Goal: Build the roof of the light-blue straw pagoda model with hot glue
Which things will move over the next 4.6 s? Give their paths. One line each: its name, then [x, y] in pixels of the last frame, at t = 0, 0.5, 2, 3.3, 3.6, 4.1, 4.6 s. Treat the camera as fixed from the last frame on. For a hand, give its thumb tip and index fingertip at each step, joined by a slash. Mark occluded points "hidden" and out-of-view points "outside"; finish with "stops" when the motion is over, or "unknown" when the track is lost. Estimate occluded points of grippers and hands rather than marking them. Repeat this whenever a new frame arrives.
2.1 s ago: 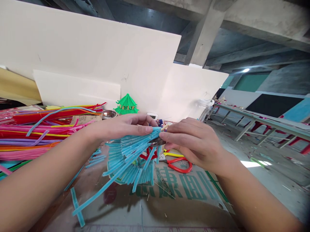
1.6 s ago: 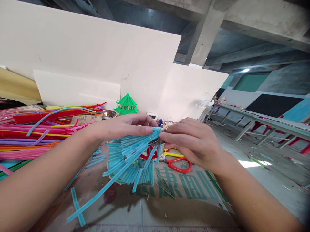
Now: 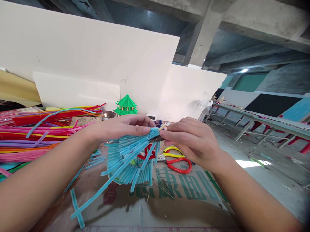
light-blue straw pagoda model: [131, 157] [131, 156] [131, 157] [131, 157] [132, 158] [130, 151] [132, 125]
small metal snips: [157, 139] [157, 139] [157, 139] [157, 141] [156, 141] [179, 122] [153, 135]
left hand: [152, 129]/[155, 131] [152, 130]/[156, 132] [153, 131]/[156, 132] [153, 131]/[157, 133] [153, 131]/[156, 132] [149, 123]/[152, 123] [131, 103]/[130, 103]
right hand: [171, 141]/[161, 137] [169, 142]/[161, 138] [170, 142]/[162, 138] [170, 143]/[161, 140] [168, 144]/[161, 139] [177, 129]/[174, 118] [157, 139]/[151, 133]

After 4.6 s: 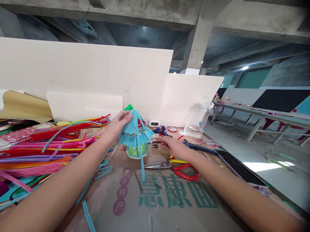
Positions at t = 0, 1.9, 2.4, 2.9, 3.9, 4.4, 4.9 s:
light-blue straw pagoda model: [136, 134] [136, 140] stops
small metal snips: [157, 142] [161, 148] stops
scissors with red and yellow handles: [174, 166] [186, 152] [176, 154] [175, 156] [173, 157] stops
left hand: [134, 114]/[133, 113] [126, 152]/[125, 130] [127, 153]/[125, 129] [129, 154]/[126, 130] stops
right hand: [162, 146]/[156, 141] [181, 162]/[173, 153] [172, 162]/[167, 154] [172, 164]/[169, 157] [168, 166]/[170, 160] [168, 167]/[171, 161] [165, 167]/[164, 160]

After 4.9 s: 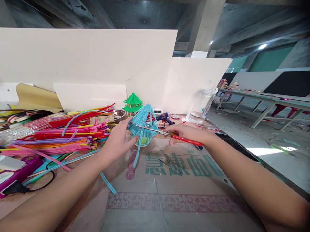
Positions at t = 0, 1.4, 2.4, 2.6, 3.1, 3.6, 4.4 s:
scissors with red and yellow handles: [173, 135] [175, 142] stops
long light-blue pipe cleaner: [64, 164] hidden [112, 140] [123, 114] [132, 93] [117, 106] [129, 99]
left hand: [137, 136]/[134, 116] [105, 144]/[106, 145] [131, 106]/[128, 111] [134, 93]/[133, 97] [146, 92]/[143, 101] [127, 87]/[126, 97] [138, 107]/[138, 110]
right hand: [167, 144]/[167, 140] [181, 144]/[171, 138] [170, 126]/[170, 129] [170, 127]/[169, 130] [169, 130]/[168, 133] [170, 131]/[168, 133] [171, 128]/[170, 129]

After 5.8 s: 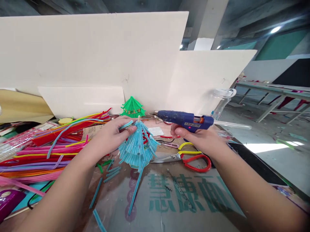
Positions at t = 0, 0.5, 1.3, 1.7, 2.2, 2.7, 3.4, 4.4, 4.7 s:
dark-blue hot glue gun: [184, 120] [177, 127] [176, 129] [175, 131] [171, 139] [170, 142] [171, 142] [172, 137] [172, 137]
left hand: [138, 127]/[139, 128] [140, 129]/[141, 126] [139, 130]/[142, 126] [139, 128]/[140, 127] [136, 128]/[134, 121] [136, 128]/[135, 121] [136, 128]/[136, 122] [138, 130]/[138, 122] [138, 130]/[139, 122]
right hand: [174, 129]/[174, 132] [169, 135]/[166, 133] [167, 135]/[167, 135] [167, 137]/[162, 130] [166, 148]/[160, 143] [164, 152]/[156, 140] [166, 152]/[163, 147] [165, 147]/[159, 141] [165, 147]/[161, 141]

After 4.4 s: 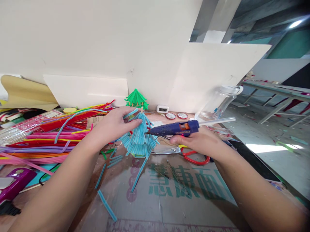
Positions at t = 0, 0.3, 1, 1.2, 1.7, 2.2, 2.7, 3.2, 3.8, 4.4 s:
dark-blue hot glue gun: [175, 129] [176, 128] [178, 125] [178, 124] [180, 122] stops
left hand: [143, 120]/[142, 114] [143, 120]/[143, 114] [144, 121]/[145, 114] [145, 121]/[146, 115] [145, 123]/[147, 114] [146, 124]/[148, 117] stops
right hand: [168, 137]/[162, 132] [168, 137]/[164, 132] [169, 134]/[169, 131] [169, 131]/[169, 132] [172, 128]/[171, 125] [171, 127]/[168, 125] [175, 128]/[167, 121] [174, 128]/[168, 124] [171, 127]/[167, 125] [171, 130]/[169, 126]

